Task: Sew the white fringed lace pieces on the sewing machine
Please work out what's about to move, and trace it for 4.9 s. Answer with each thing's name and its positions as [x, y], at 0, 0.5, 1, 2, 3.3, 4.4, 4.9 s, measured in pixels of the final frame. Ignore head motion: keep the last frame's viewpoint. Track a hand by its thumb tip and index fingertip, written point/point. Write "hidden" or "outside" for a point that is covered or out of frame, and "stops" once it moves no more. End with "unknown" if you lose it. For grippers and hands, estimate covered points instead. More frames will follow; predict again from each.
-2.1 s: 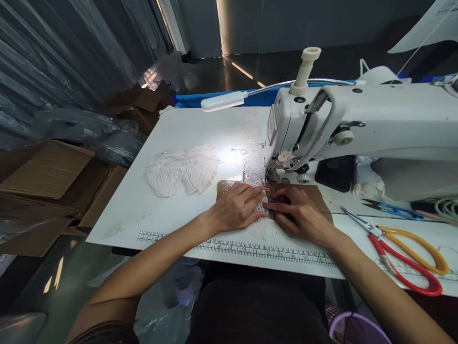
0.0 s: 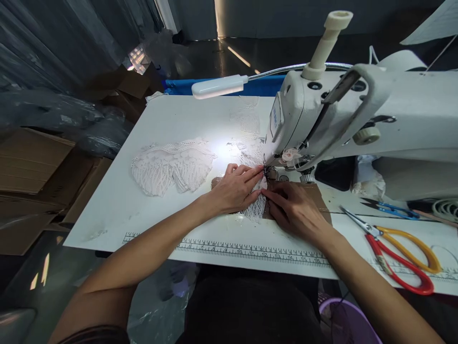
white fringed lace piece: [256, 199] [257, 198] [256, 198] [259, 190] [259, 184] [262, 186] [260, 192]
left hand: [261, 191]/[264, 177] [261, 192]/[266, 177] [261, 191]/[263, 177] [262, 192]/[264, 177] [258, 194]/[254, 198] [257, 195]/[260, 194] [260, 194]/[260, 195]
right hand: [273, 204]/[262, 193] [273, 203]/[261, 192] [271, 204]/[262, 192] [271, 193]/[263, 183] [283, 208]/[272, 193] [273, 217]/[258, 202] [271, 214]/[263, 197]

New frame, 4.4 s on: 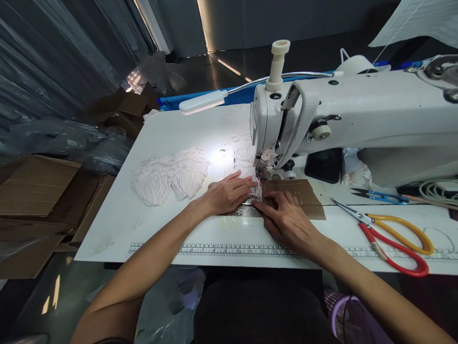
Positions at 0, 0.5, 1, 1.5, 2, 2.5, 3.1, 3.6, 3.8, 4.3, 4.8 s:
white fringed lace piece: [255, 187] [254, 193] [254, 188] [253, 185] [252, 186] [247, 178] [247, 174] [244, 168] [244, 165] [244, 161] [244, 160]
left hand: [250, 196]/[254, 195] [253, 195]/[254, 196] [253, 200]/[255, 200] [255, 201]/[253, 203] [254, 204]/[254, 205] [249, 211]/[255, 206] [250, 207]/[255, 197] [251, 204]/[257, 189] [252, 203]/[257, 187] [254, 201]/[257, 181] [255, 201]/[256, 178]
right hand: [269, 216]/[253, 202] [266, 213]/[257, 198] [272, 193]/[260, 185] [270, 195]/[257, 188] [271, 197]/[258, 190] [270, 198]/[257, 192] [269, 192]/[257, 184] [267, 194]/[256, 183] [267, 193]/[257, 183] [268, 192]/[258, 182] [275, 176]/[269, 178]

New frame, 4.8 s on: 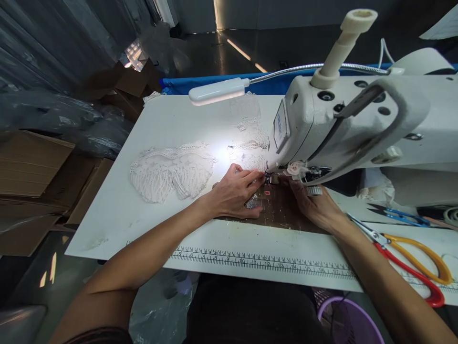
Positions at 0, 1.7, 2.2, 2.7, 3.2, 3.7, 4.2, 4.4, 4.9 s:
white fringed lace piece: hidden hidden [159, 176] [200, 198] [260, 250] [277, 207] [256, 214] [255, 214] [251, 209]
left hand: [263, 209]/[266, 182] [163, 150]/[165, 137] [147, 165]/[149, 163] [195, 197]/[196, 193] [253, 217]/[251, 196] [256, 207]/[259, 198] [264, 222]/[255, 184] [255, 209]/[251, 187] [249, 203]/[243, 180]

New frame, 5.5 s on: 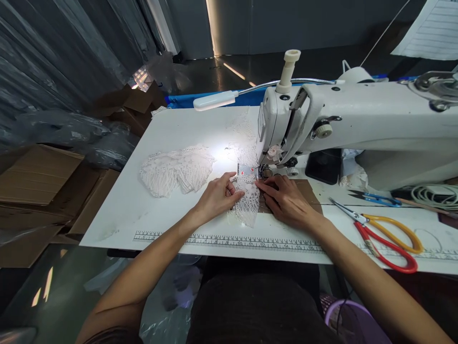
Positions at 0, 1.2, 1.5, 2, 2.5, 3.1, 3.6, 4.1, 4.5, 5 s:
white fringed lace piece: [247, 200] [244, 198] [244, 199] [249, 203] [247, 203] [252, 195] [253, 194] [253, 194] [253, 192] [255, 187]
left hand: [245, 194]/[239, 175] [242, 192]/[237, 175] [242, 192]/[237, 175] [250, 196]/[253, 194] [252, 198]/[255, 189] [256, 190]/[260, 179] [255, 190]/[261, 179] [256, 189]/[260, 183] [256, 186]/[259, 179] [256, 182]/[258, 174]
right hand: [267, 198]/[254, 185] [268, 207]/[253, 199] [267, 206]/[252, 199] [266, 207]/[251, 199] [266, 207]/[252, 198] [268, 200]/[256, 191] [269, 199]/[257, 191] [269, 200]/[257, 191] [269, 194]/[258, 185] [267, 189]/[254, 178]

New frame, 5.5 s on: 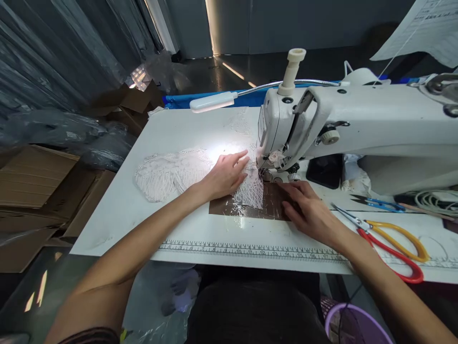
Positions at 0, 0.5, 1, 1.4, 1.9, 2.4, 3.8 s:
white fringed lace piece: [250, 188] [254, 190] [253, 192] [254, 192] [257, 191] [256, 189] [247, 172]
left hand: [247, 174]/[251, 166] [254, 200]/[250, 203] [256, 195]/[251, 200] [256, 192]/[254, 194] [257, 201]/[257, 203] [255, 205]/[255, 207] [252, 210]/[257, 196]
right hand: [285, 204]/[275, 182] [277, 207]/[267, 193] [260, 208]/[259, 201] [267, 199]/[260, 192] [271, 212]/[258, 204] [273, 199]/[260, 191] [270, 194]/[260, 184]

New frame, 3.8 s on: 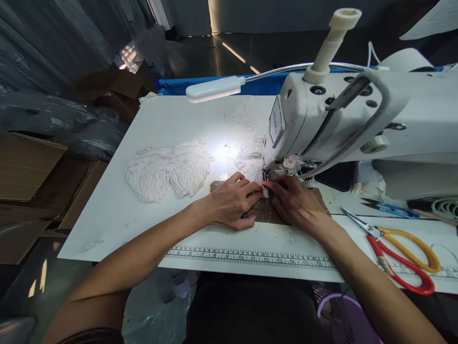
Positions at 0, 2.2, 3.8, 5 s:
white fringed lace piece: [253, 174] [251, 153] [252, 160] [252, 160]
white fringed lace piece: hidden hidden [188, 184] [277, 207]
left hand: [256, 214]/[261, 199] [259, 182]/[261, 175] [185, 178]/[194, 175] [255, 219]/[263, 210]
right hand: [275, 196]/[264, 185] [314, 227]/[300, 208] [276, 233]/[259, 220] [284, 192]/[294, 199]

